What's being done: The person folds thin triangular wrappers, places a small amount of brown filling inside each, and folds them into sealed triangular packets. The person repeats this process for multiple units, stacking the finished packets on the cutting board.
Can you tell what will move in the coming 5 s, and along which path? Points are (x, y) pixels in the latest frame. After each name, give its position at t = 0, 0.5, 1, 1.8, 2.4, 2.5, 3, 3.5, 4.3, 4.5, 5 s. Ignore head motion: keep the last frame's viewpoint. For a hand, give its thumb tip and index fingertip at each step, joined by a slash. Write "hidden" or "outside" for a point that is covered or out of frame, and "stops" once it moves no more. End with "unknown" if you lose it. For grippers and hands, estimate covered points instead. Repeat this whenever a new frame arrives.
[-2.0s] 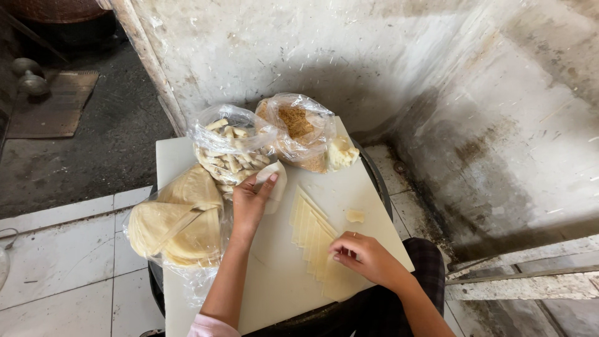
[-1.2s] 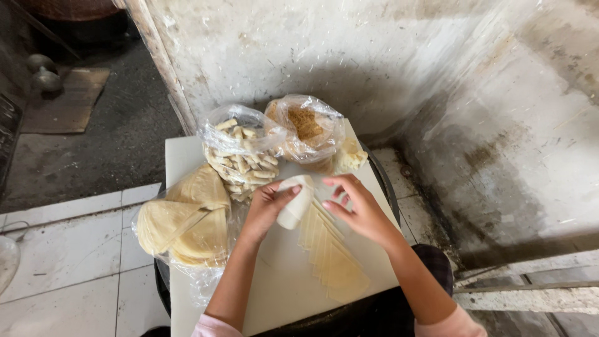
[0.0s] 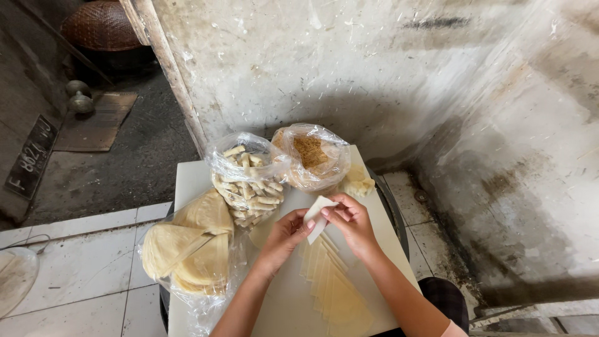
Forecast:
thin triangular wrapper: (318, 216) (311, 213) (298, 222) (304, 221) (320, 252) (331, 280) (347, 325) (347, 321) (343, 325) (346, 322) (343, 319)
left hand: (313, 224)/(315, 216) (308, 224)/(307, 212) (291, 214)/(302, 205) (300, 215)/(300, 199) (316, 239)/(314, 233) (325, 268)/(325, 260) (343, 318)/(335, 320) (340, 311)/(330, 312) (332, 335)/(323, 330) (336, 331)/(331, 329) (354, 330)/(337, 319)
right hand: (326, 212)/(326, 204) (318, 217)/(322, 202) (314, 224)/(310, 221) (315, 216)/(319, 199) (326, 243)/(327, 220) (339, 268)/(338, 242) (356, 314)/(357, 290) (353, 306)/(355, 281) (364, 324)/(345, 313) (365, 328)/(347, 313) (359, 325)/(351, 314)

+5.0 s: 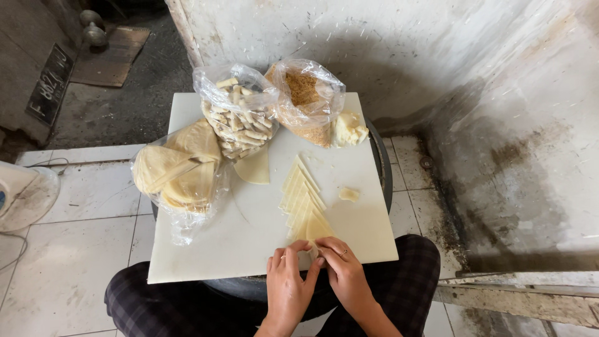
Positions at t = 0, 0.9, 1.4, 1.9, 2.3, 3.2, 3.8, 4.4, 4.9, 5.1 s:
thin triangular wrapper: (312, 250) (312, 240) (317, 240) (316, 239) (318, 236) (320, 239) (321, 240) (320, 241) stops
left hand: (319, 259)/(305, 248) (308, 248)/(292, 232) (309, 257)/(304, 237) (313, 245)/(300, 226) (311, 244)/(297, 225) (310, 244)/(304, 229) (309, 244)/(304, 230) (310, 245)/(300, 227) stops
right hand: (326, 258)/(319, 247) (327, 256)/(322, 246) (326, 251)/(324, 241) (326, 250)/(326, 241) (326, 250)/(327, 239) (366, 155)/(357, 135) (375, 154)/(356, 138) (377, 158)/(360, 144) (337, 233)/(315, 222) (342, 231)/(316, 214)

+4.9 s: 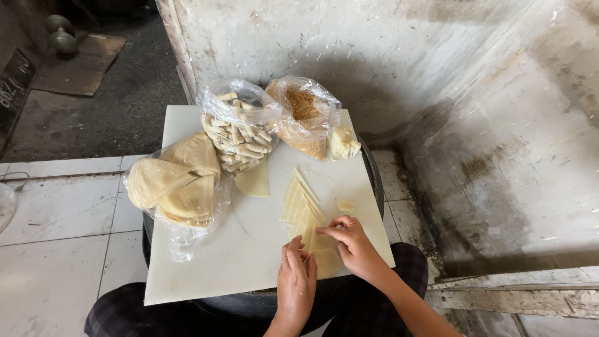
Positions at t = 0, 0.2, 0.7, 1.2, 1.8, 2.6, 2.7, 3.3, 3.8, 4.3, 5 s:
thin triangular wrapper: (321, 251) (323, 253) (323, 253) (322, 251) (320, 249) (321, 251) (322, 253) (319, 255) (271, 256) (271, 260) (265, 264)
small wrapper scrap: (345, 206) (345, 206) (345, 206) (345, 206) (345, 206) (345, 206) (345, 206) (345, 206) (345, 206) (345, 206) (337, 195)
left hand: (311, 255)/(299, 237) (312, 255)/(303, 236) (311, 256)/(308, 243) (311, 256)/(308, 240) (310, 255)/(307, 241) (311, 255)/(308, 241) (312, 255)/(306, 238) (309, 254)/(297, 229) (259, 250)/(245, 224) (258, 259)/(260, 238) (253, 260)/(242, 244)
right hand: (338, 242)/(317, 231) (342, 240)/(318, 224) (352, 227)/(329, 219) (342, 237)/(308, 230) (348, 200)/(302, 205) (347, 230)/(335, 207) (340, 243)/(336, 227) (345, 248)/(343, 222) (340, 249)/(342, 223) (337, 249)/(338, 226) (353, 197)/(347, 187)

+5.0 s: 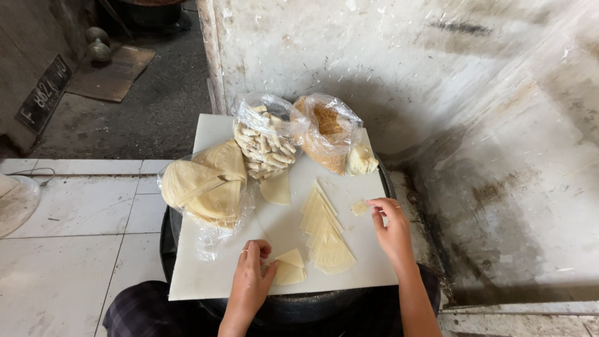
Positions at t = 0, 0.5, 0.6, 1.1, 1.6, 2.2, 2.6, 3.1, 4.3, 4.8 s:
small wrapper scrap: (359, 207) (360, 208) (360, 207) (342, 116) (329, 126) (328, 122) (327, 120) (306, 220) (354, 228) (354, 230)
pinch of brown filling: hidden hidden hidden hidden hidden hidden (326, 121) (305, 221) (282, 263) (284, 265)
left hand: (277, 263)/(268, 246) (275, 259)/(274, 237) (274, 258)/(267, 235) (279, 267)/(272, 260) (277, 271)/(271, 262) (279, 266)/(271, 253) (281, 265)/(270, 251) (276, 265)/(264, 245) (273, 268)/(264, 246) (275, 283)/(273, 261)
right hand: (374, 210)/(369, 200) (362, 210)/(359, 199) (362, 209)/(360, 201) (349, 115)/(349, 109) (334, 121)/(329, 116) (333, 118)/(329, 117) (339, 119)/(334, 117) (316, 215)/(311, 212) (352, 232)/(354, 219) (296, 270)/(303, 262)

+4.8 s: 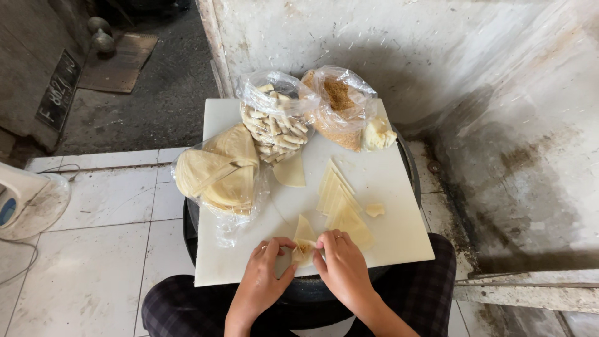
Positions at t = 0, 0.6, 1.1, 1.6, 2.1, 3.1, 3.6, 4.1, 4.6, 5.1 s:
thin triangular wrapper: (304, 245) (303, 244) (303, 238) (302, 234) (300, 233) (298, 239) (297, 217) (302, 152) (292, 75) hidden
left hand: (295, 267)/(292, 246) (290, 267)/(294, 250) (293, 251)/(291, 246) (294, 243)/(292, 239) (297, 240)/(291, 240) (296, 242)/(282, 242) (281, 238)/(265, 225) (285, 237)/(272, 223) stops
right hand: (316, 252)/(322, 245) (311, 252)/(319, 246) (312, 252)/(314, 236) (310, 248)/(309, 242) (307, 242)/(309, 240) (308, 245)/(308, 238) (322, 215)/(299, 193) (310, 162)/(313, 149) (295, 75)/(292, 72) (293, 61)/(283, 44)

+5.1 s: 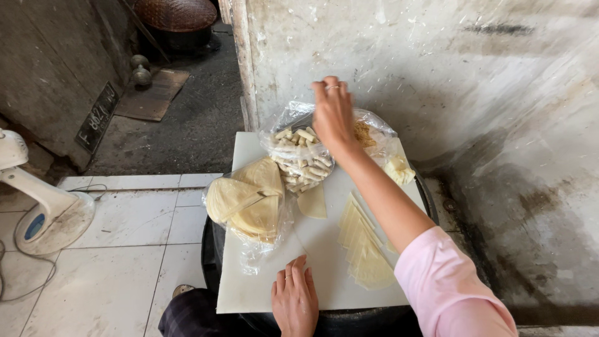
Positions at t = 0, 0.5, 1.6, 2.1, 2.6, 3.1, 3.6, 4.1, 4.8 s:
thin triangular wrapper: (372, 269) (372, 269) (372, 263) (403, 239) (332, 275) stops
left hand: (307, 270)/(301, 257) (309, 270)/(305, 259) (362, 276)/(355, 266) (361, 275)/(354, 267) (323, 235)/(320, 216) (321, 229)/(321, 226) (316, 250)/(307, 249) (325, 274)/(317, 274) (323, 274)/(313, 263)
right hand: (324, 107)/(315, 93) (318, 141)/(317, 141) (382, 274)/(380, 272) (426, 238)/(421, 236) (347, 297)/(337, 279) (405, 171)/(404, 163) (413, 176)/(410, 171) (407, 177)/(403, 173) (403, 160)/(405, 156)

